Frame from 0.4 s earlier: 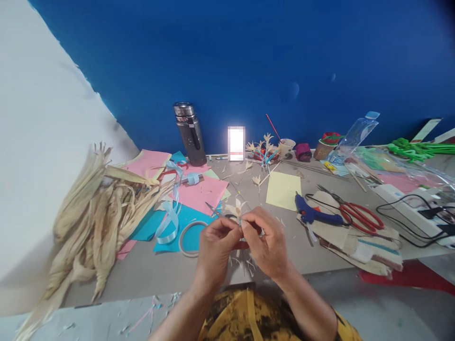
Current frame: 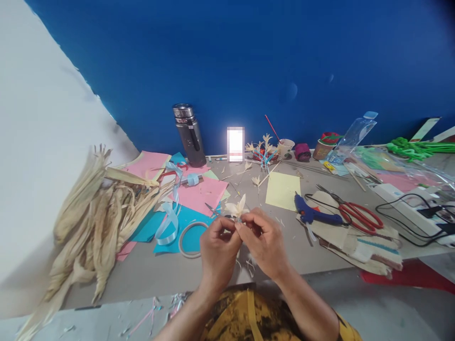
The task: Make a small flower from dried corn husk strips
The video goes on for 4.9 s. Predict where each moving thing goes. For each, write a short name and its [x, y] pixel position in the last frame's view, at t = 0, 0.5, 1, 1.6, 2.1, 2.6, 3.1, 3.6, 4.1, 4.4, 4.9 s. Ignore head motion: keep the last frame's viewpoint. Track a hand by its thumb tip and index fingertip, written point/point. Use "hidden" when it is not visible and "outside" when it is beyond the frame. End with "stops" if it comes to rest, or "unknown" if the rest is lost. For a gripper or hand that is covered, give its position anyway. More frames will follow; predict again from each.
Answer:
corn husk flower with blue ribbon stem: [237, 215] [249, 212] [232, 207] [224, 203] [231, 206] [241, 193] [242, 191] [241, 191] [239, 192] [244, 188] [258, 189]
left hand: [240, 228]/[237, 234] [253, 236]/[255, 240] [244, 224]/[243, 225] [236, 222]/[232, 224] [247, 226]/[243, 226] [225, 200]/[225, 200] [241, 196]/[239, 199] [247, 198]/[240, 198] [241, 192]/[235, 192] [242, 188]/[240, 191] [257, 187]/[253, 191]
right hand: [241, 226]/[240, 230] [250, 215]/[249, 228] [263, 222]/[264, 233] [286, 224]/[281, 232] [245, 243]/[246, 254] [251, 229]/[250, 237] [249, 225]/[248, 236] [250, 225]/[246, 236] [309, 210]/[305, 205] [315, 221]/[307, 208] [326, 218]/[316, 207]

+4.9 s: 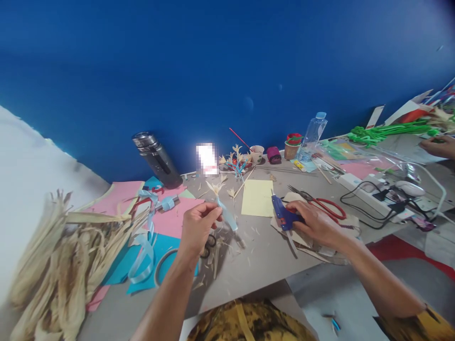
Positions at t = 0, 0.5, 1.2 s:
corn husk flower with blue ribbon stem: [224, 208] [240, 203] [238, 201]
blue hot glue gun: [286, 216] [271, 240] [271, 251]
left hand: [222, 208]/[221, 211] [240, 204]/[238, 206] [236, 201]/[234, 206]
right hand: [295, 221]/[286, 211] [284, 244]/[269, 232] [283, 254]/[269, 244]

